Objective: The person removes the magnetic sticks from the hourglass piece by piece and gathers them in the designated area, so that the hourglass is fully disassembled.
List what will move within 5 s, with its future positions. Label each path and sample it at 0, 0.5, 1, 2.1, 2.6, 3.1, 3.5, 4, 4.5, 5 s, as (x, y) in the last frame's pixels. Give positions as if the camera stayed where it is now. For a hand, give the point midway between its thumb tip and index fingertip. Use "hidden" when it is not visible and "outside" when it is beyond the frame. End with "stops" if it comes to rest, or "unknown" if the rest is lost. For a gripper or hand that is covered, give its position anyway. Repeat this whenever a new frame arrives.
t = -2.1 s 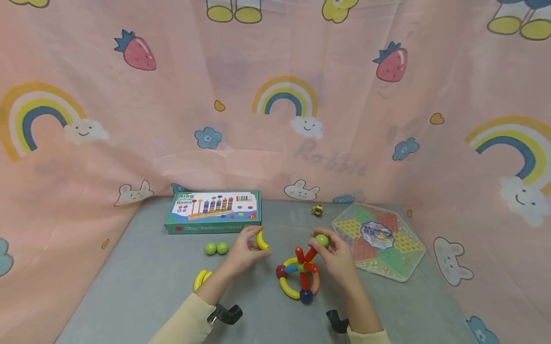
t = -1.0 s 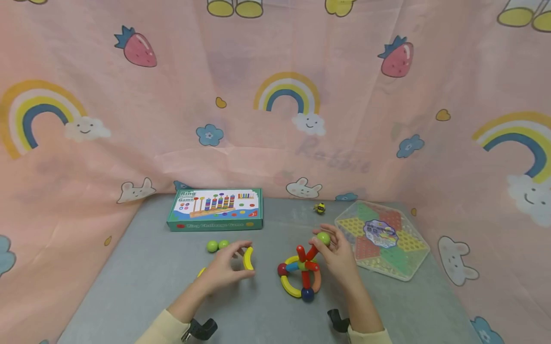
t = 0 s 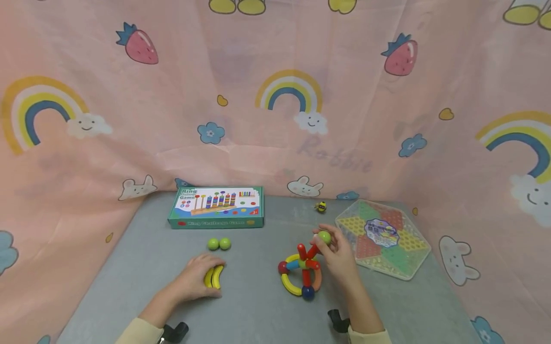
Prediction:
green magnetic ball: (324, 237) (323, 238) (321, 235) (300, 226) (299, 228) (289, 229) (288, 229) (276, 227) (256, 230) (239, 241)
red magnetic stick: (313, 264) (313, 264) (314, 265) (319, 247) stops
red magnetic stick: (313, 251) (313, 251) (313, 250) (305, 241) (299, 244) stops
blue magnetic stick: (294, 265) (294, 265) (294, 268) (305, 271) (302, 276) stops
yellow curved magnetic stick: (292, 257) (292, 257) (293, 260) (289, 271) stops
left hand: (234, 276) (291, 271) (297, 277) (294, 260) (315, 231) (306, 231) (304, 229) (289, 227) (266, 230) (249, 240)
right hand: (323, 229) (334, 227) (334, 228) (324, 252) (310, 256) stops

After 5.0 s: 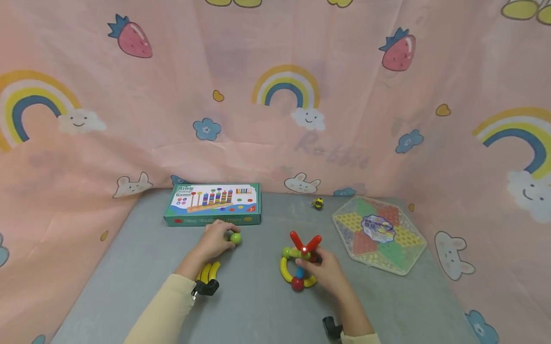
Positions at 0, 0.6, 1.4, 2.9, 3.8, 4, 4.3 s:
red magnetic stick: (313, 243) (313, 243) (315, 243) (351, 283) (353, 289) stops
red magnetic stick: (304, 249) (304, 249) (304, 249) (296, 250) (285, 248) stops
green magnetic ball: (306, 255) (306, 255) (306, 255) (300, 256) (291, 258) stops
blue magnetic stick: (300, 272) (300, 272) (300, 272) (292, 268) (278, 262) stops
red magnetic stick: hidden hidden hidden (308, 262) (293, 273) stops
yellow curved magnetic stick: (284, 269) (284, 269) (284, 269) (280, 266) (276, 256) stops
multicolored magnetic hourglass base ring: (300, 269) (301, 269) (301, 270) (298, 269) (288, 273) stops
left hand: (246, 237) (246, 237) (285, 261) (295, 266) (282, 261) stops
right hand: (307, 255) (315, 253) (315, 243) (358, 284) (321, 250) (308, 238) (302, 241)

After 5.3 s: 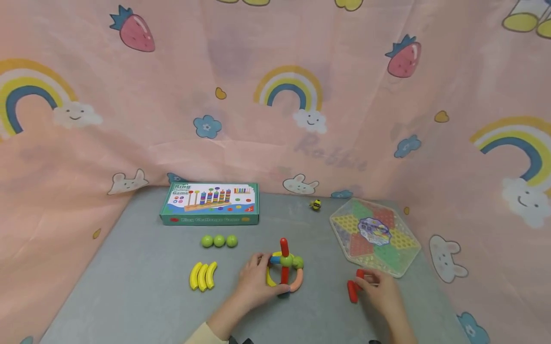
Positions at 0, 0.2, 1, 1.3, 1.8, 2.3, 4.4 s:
red magnetic stick: (362, 274) (360, 281) (357, 292) stops
lime green magnetic stick: (294, 261) (293, 261) (292, 265) (293, 270) (294, 275) stops
yellow curved magnetic stick: (277, 254) (278, 255) (291, 258) (294, 262) (299, 267) hidden (303, 272)
right hand: (365, 272) (365, 278) (365, 280) (353, 265) (312, 253) (295, 252) unknown

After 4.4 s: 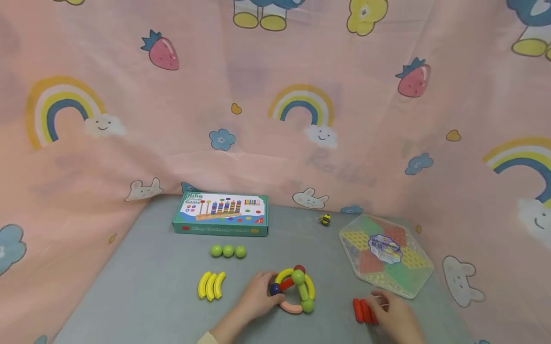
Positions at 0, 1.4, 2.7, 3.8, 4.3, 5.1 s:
green magnetic ball: (298, 277) (297, 264) hidden (255, 251) stops
lime green magnetic stick: (303, 291) (303, 289) (303, 289) (307, 287) (323, 280) (371, 286)
yellow curved magnetic stick: (310, 286) (309, 284) (309, 283) hidden (308, 295) (306, 303)
left hand: (290, 283) (309, 265) (275, 252) (292, 286) (288, 276) (289, 274)

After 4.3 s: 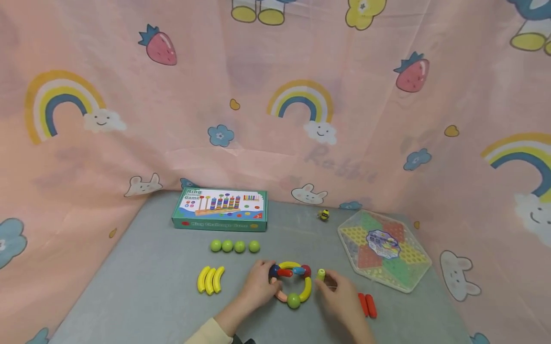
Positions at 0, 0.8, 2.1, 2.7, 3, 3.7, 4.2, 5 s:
lime green magnetic stick: (321, 275) (369, 281) hidden (376, 306) stops
blue magnetic stick: (298, 271) (300, 275) (302, 278) (302, 277) (300, 276) (303, 272) (324, 269) (380, 289)
red magnetic stick: (285, 272) (286, 272) (291, 269) (291, 268) (291, 268) (291, 268) (295, 271) (297, 274)
yellow curved magnetic stick: (307, 290) (304, 297) (299, 301) (298, 300) (298, 300) (297, 301) (287, 303) (280, 300)
left hand: (286, 271) (287, 269) (291, 279) (291, 277) (291, 283) (290, 283) (288, 279) (288, 278)
right hand: (326, 273) (374, 282) (368, 283) (318, 276) (308, 276) (308, 274) (328, 268) (385, 289)

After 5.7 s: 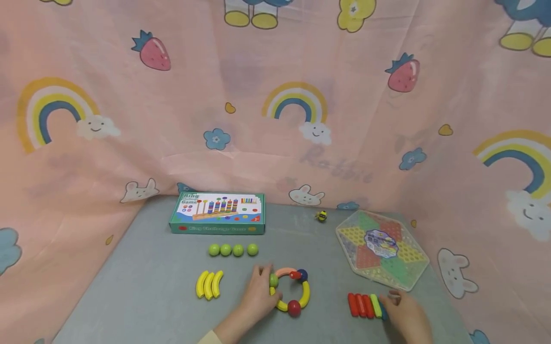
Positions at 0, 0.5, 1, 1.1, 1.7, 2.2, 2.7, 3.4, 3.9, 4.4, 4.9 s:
red magnetic stick: (295, 275) (295, 276) (295, 276) (295, 274) (297, 274) (324, 274) (390, 298) (390, 310) stops
yellow curved magnetic stick: (281, 305) (280, 305) (280, 304) (280, 304) (279, 303) (277, 295) (277, 294) (277, 293) (275, 293) (275, 297) (245, 285)
left hand: (287, 279) (288, 281) (288, 282) (288, 281) (287, 280) (289, 278) (291, 293) (290, 292) (288, 294) (288, 296) (259, 283)
right hand: (389, 295) (310, 273) (298, 277) (299, 276) (300, 276) (329, 274) (395, 299) (399, 297) (327, 278) (316, 280) (315, 281)

